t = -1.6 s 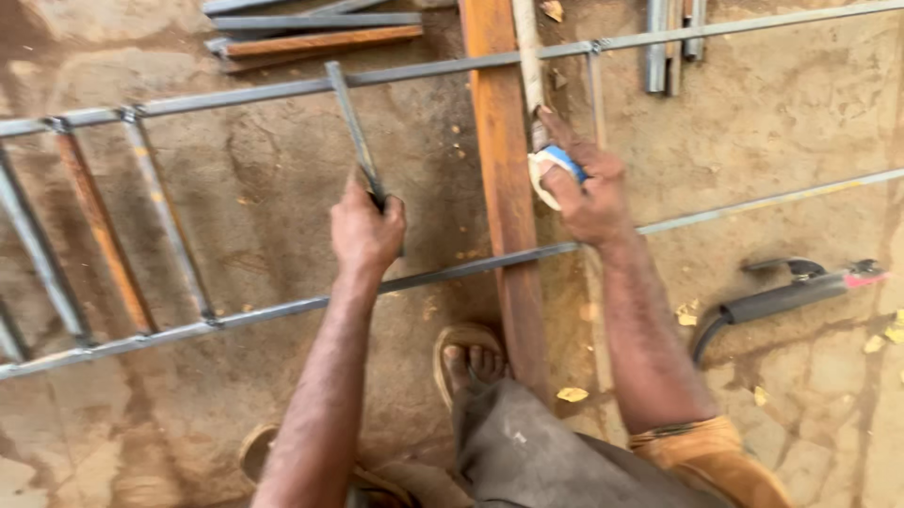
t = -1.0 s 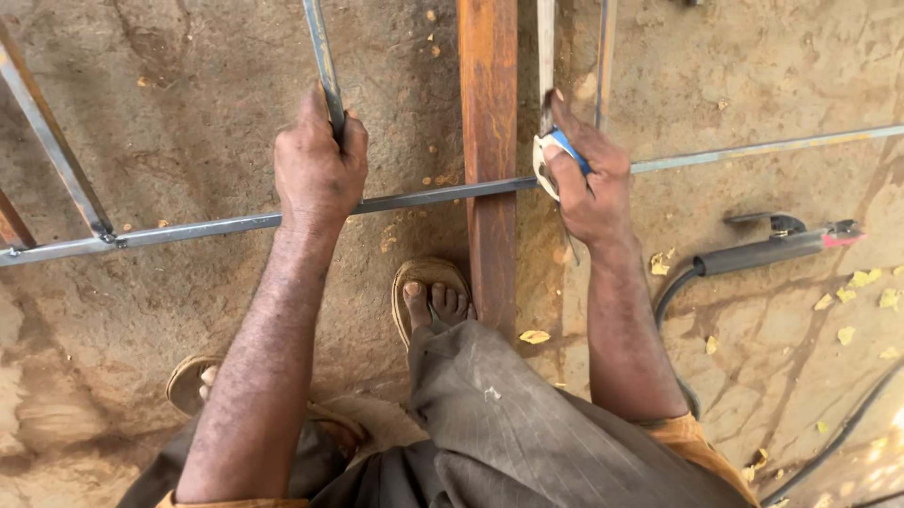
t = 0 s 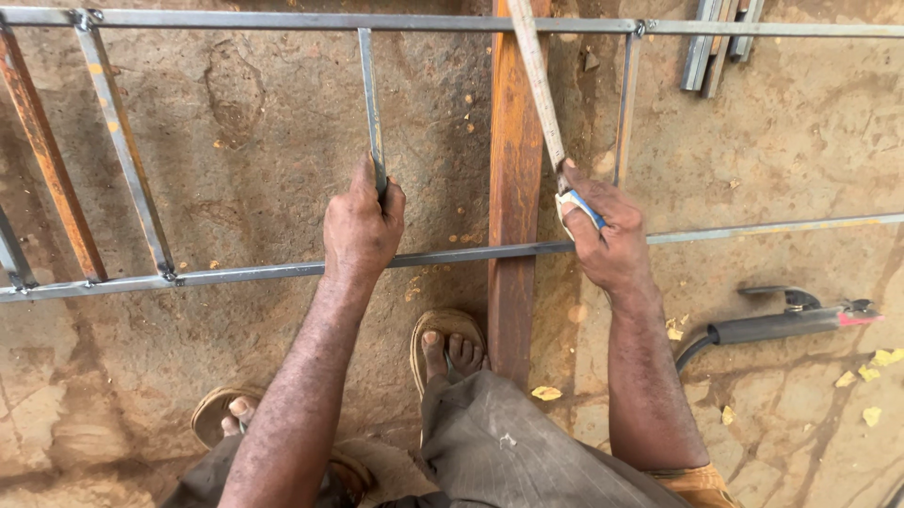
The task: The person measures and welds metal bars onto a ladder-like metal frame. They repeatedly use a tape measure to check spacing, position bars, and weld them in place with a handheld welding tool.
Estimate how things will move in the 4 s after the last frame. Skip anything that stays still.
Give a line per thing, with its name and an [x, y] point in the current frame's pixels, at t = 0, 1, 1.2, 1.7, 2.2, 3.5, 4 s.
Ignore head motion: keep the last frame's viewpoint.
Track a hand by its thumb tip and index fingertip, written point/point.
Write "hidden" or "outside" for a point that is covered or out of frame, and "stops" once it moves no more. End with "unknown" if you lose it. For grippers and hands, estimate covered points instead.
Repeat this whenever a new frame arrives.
short grey square metal bar: [376, 141] [380, 142] [384, 144] [390, 153] [395, 153] [399, 148] [401, 145]
blue and white tape measure: [579, 214] [536, 71] [516, 53] [505, 56] [501, 57] [493, 64] [492, 63]
left hand: [392, 183]/[373, 153] [397, 184]/[370, 153] [397, 186]/[371, 157] [403, 194]/[377, 164] [409, 201]/[379, 169] [413, 187]/[388, 167] [417, 189]/[392, 170]
right hand: [571, 208]/[569, 169] [512, 82]/[480, 62] [495, 60]/[465, 45] [477, 60]/[453, 51] [476, 70]/[445, 57] [470, 67]/[444, 56] [468, 67]/[444, 56]

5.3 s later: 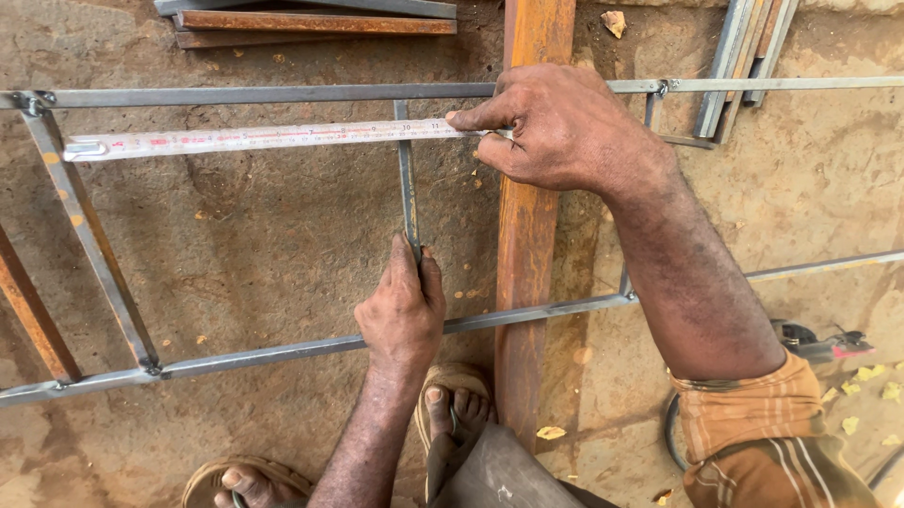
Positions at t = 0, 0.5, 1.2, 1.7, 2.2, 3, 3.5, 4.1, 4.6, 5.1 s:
short grey square metal bar: [410, 209] [407, 210] [400, 202] [391, 198] [375, 199] [382, 204] [380, 202] [375, 195] [385, 203] [389, 214]
blue and white tape measure: [518, 137] [517, 137] [482, 271] [239, 208] [279, 143] [292, 137] [293, 136] [278, 167] [201, 181] [212, 178]
left hand: [427, 256]/[398, 232] [426, 256]/[396, 233] [421, 252]/[395, 229] [413, 242]/[396, 242] [389, 260]/[366, 242] [400, 263]/[383, 254] [399, 261]/[380, 254] [395, 252]/[366, 232] [405, 255]/[377, 241] [411, 255]/[400, 260]
right hand: [491, 141]/[462, 121] [489, 142]/[462, 121] [490, 223]/[478, 208] [296, 170]/[269, 160] [336, 121]/[295, 106] [355, 121]/[323, 101] [356, 120]/[320, 99] [342, 147]/[289, 129] [269, 148]/[237, 134] [282, 152]/[249, 135]

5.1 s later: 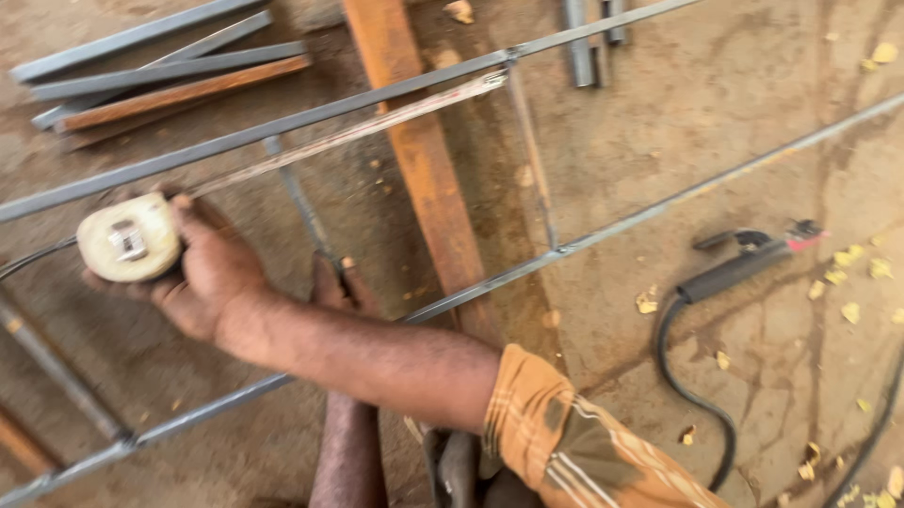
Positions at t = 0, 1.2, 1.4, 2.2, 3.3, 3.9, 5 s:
short grey square metal bar: [315, 229] [333, 228] [339, 268] [341, 239] [333, 245] [330, 231] [328, 235]
blue and white tape measure: [129, 238] [150, 338] [243, 270] [425, 148] [406, 139] [445, 215] [437, 220]
left hand: [346, 260]/[341, 268] [354, 267]/[328, 251] [354, 273]/[324, 255] [364, 280]/[330, 261] [361, 282]/[325, 266] [357, 273]/[350, 279] [356, 274]/[346, 282]
right hand: [190, 198]/[154, 191] [146, 281]/[117, 277] [229, 278]/[157, 220] [394, 154]/[418, 143] [381, 143]/[398, 128] [409, 222]/[436, 215] [403, 227]/[425, 224]

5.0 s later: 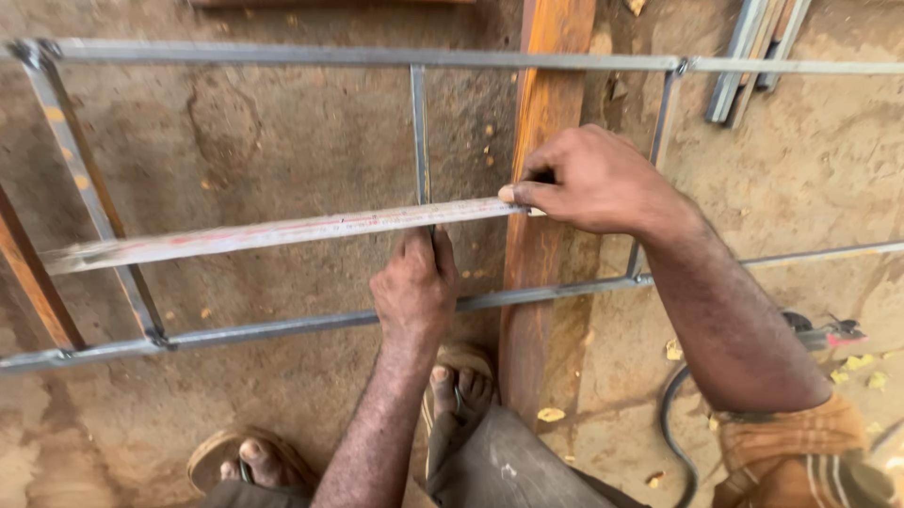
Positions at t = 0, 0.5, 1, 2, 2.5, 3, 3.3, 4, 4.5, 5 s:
short grey square metal bar: [424, 183] [418, 184] [419, 187] [420, 189] [393, 166] [420, 177] [422, 176] [417, 179] stops
blue and white tape measure: [544, 202] [471, 215] [463, 246] stops
black and red welding electrode holder: [816, 336] [816, 336] [816, 336] [816, 336] [816, 336] [799, 343] [719, 309] [509, 228] [505, 223] [529, 215]
left hand: [439, 231]/[425, 235] [434, 229]/[407, 204] [435, 231]/[408, 205] [435, 234]/[410, 208] [414, 220]/[399, 216] [438, 222]/[418, 200] [441, 217]/[423, 203] [432, 224]/[409, 190] [425, 226]/[410, 194] [426, 218]/[406, 193]
right hand: [512, 199]/[528, 202] [454, 179]/[450, 175] [427, 77]/[421, 83] [422, 77]/[420, 82] [729, 308]/[758, 312] [766, 326]/[765, 337] [697, 362]/[713, 321] [503, 294]/[540, 242] [495, 292]/[533, 237] [513, 283]/[556, 232]

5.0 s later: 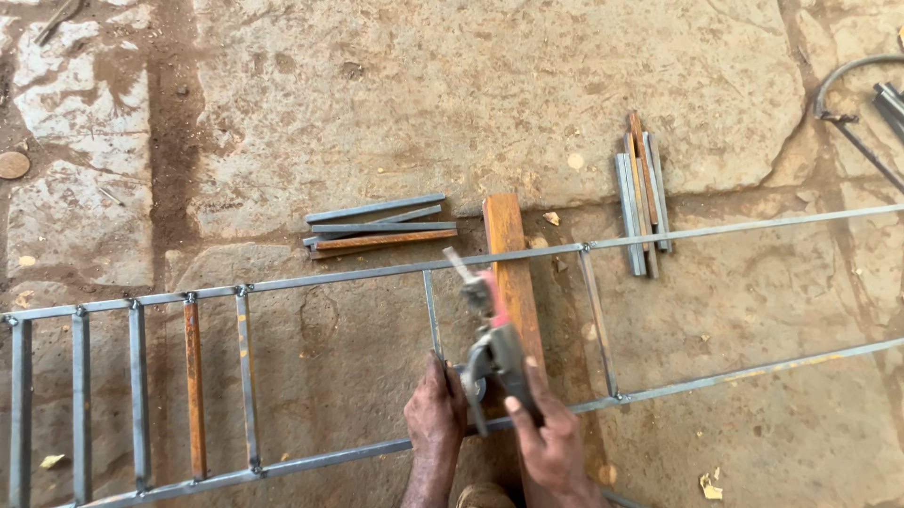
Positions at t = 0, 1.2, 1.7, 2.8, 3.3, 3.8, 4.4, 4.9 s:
short grey square metal bar: [436, 346] [440, 339] [437, 341] [438, 343] [442, 343] [429, 333] [430, 323] [432, 322]
blue and white tape measure: [475, 385] [475, 385] [475, 385] [475, 385] [475, 385] [475, 385] [509, 350] [538, 436]
black and red welding electrode holder: [503, 343] [496, 346] [492, 343] [565, 312] [629, 242] [604, 304] stops
left hand: [448, 371]/[433, 356] [454, 367]/[440, 354] [453, 360]/[443, 363] [450, 361]/[438, 353] [455, 367]/[439, 355] [450, 376]/[435, 362] [460, 421]/[444, 407] [462, 415]/[446, 403]
right hand: [511, 401]/[531, 356] [511, 400]/[525, 356] [506, 397]/[521, 349] [559, 367]/[566, 354] [618, 289]/[635, 286] [486, 409]/[479, 361] [506, 372]/[517, 324] [565, 411]/[521, 406]

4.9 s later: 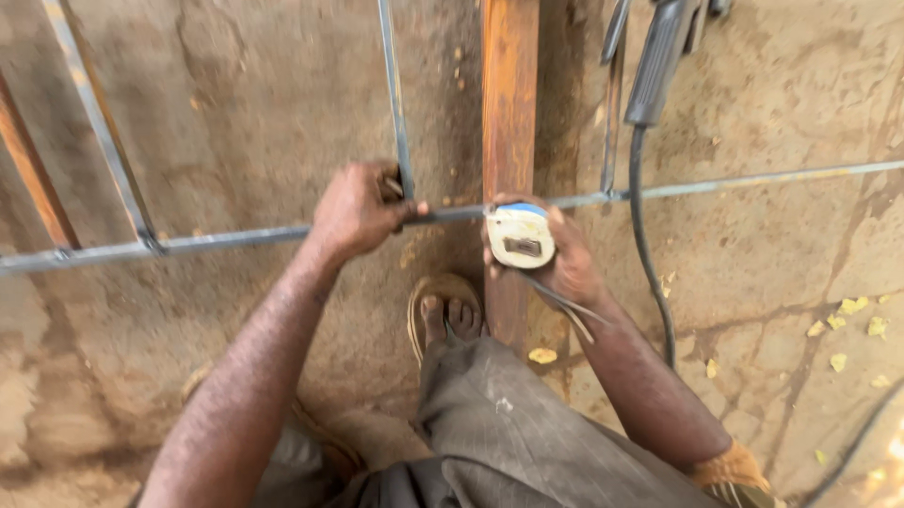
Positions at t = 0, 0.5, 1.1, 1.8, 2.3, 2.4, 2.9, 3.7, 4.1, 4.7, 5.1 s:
short grey square metal bar: [393, 78] [374, 123] [374, 123] [374, 123] [374, 123] [374, 123] [389, 127] [389, 125] [385, 114] [405, 93] [405, 93]
blue and white tape measure: [520, 236] [440, 234] [527, 201] [515, 200] [514, 196] [513, 195] [514, 194] [511, 196] [506, 205] [447, 236] [230, 254]
left hand: [424, 208]/[405, 195] [412, 221]/[395, 207] [182, 225]/[186, 217] [405, 277]/[393, 251] [425, 246]/[383, 225] [427, 238]/[387, 235] [419, 231]/[403, 236] [428, 229]/[400, 236] [420, 226]/[399, 227] [425, 221]/[425, 202] [272, 241]/[262, 237]
right hand: [558, 211]/[501, 202] [436, 260]/[412, 199] [530, 208]/[499, 185] [514, 211]/[482, 195] [510, 209]/[480, 197] [510, 209]/[480, 197] [508, 206]/[480, 194] [508, 207]/[480, 195] [505, 215]/[476, 202] [434, 269]/[412, 221] [429, 232]/[418, 182]

